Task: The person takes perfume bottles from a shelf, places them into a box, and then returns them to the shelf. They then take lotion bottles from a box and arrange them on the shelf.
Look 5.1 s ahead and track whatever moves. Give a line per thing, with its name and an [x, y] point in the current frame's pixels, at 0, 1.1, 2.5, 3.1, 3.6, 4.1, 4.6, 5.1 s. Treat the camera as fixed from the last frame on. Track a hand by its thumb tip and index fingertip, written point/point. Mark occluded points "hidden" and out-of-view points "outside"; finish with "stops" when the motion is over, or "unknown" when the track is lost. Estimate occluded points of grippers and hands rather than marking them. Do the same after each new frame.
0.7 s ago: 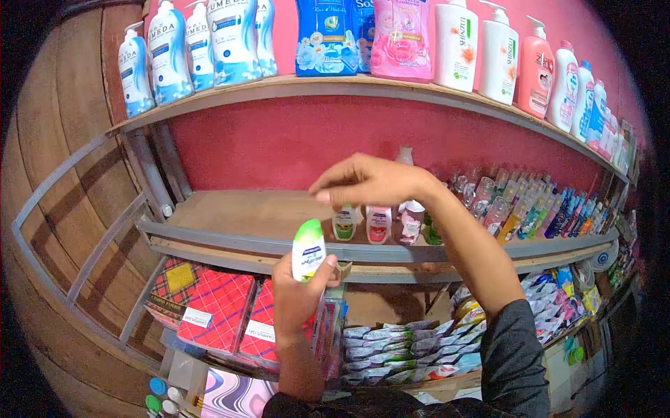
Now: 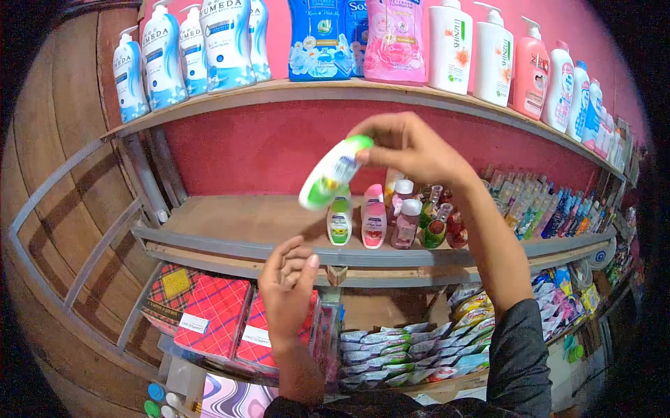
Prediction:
white lotion bottle with green cap: [334, 172] [361, 187] [359, 188] [359, 188] hidden hidden hidden hidden
left hand: [315, 257]/[303, 241] [317, 271]/[310, 256] [323, 277]/[313, 259] [411, 322]/[413, 301] [429, 414]/[423, 411] outside/[426, 417] [508, 406]/[506, 402] outside
right hand: [360, 157]/[350, 145] [363, 181]/[368, 177] [371, 172]/[371, 161] [469, 375]/[462, 378] outside outside outside unknown

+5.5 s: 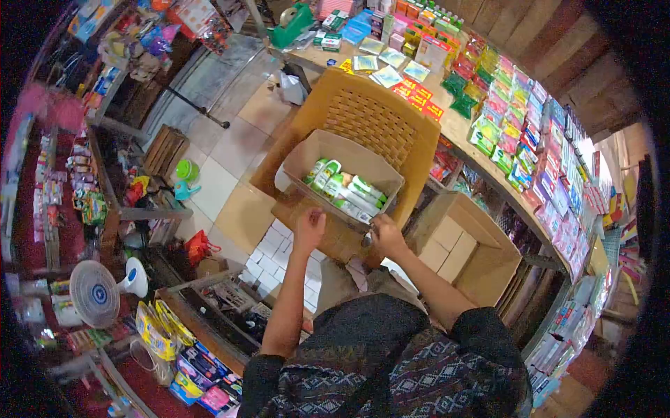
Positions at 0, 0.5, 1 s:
left hand: [325, 216]/[322, 212] [331, 183]/[330, 175] [340, 191]/[341, 186]
right hand: [372, 232]/[373, 221] [356, 223]/[367, 219] [360, 198]/[364, 198]

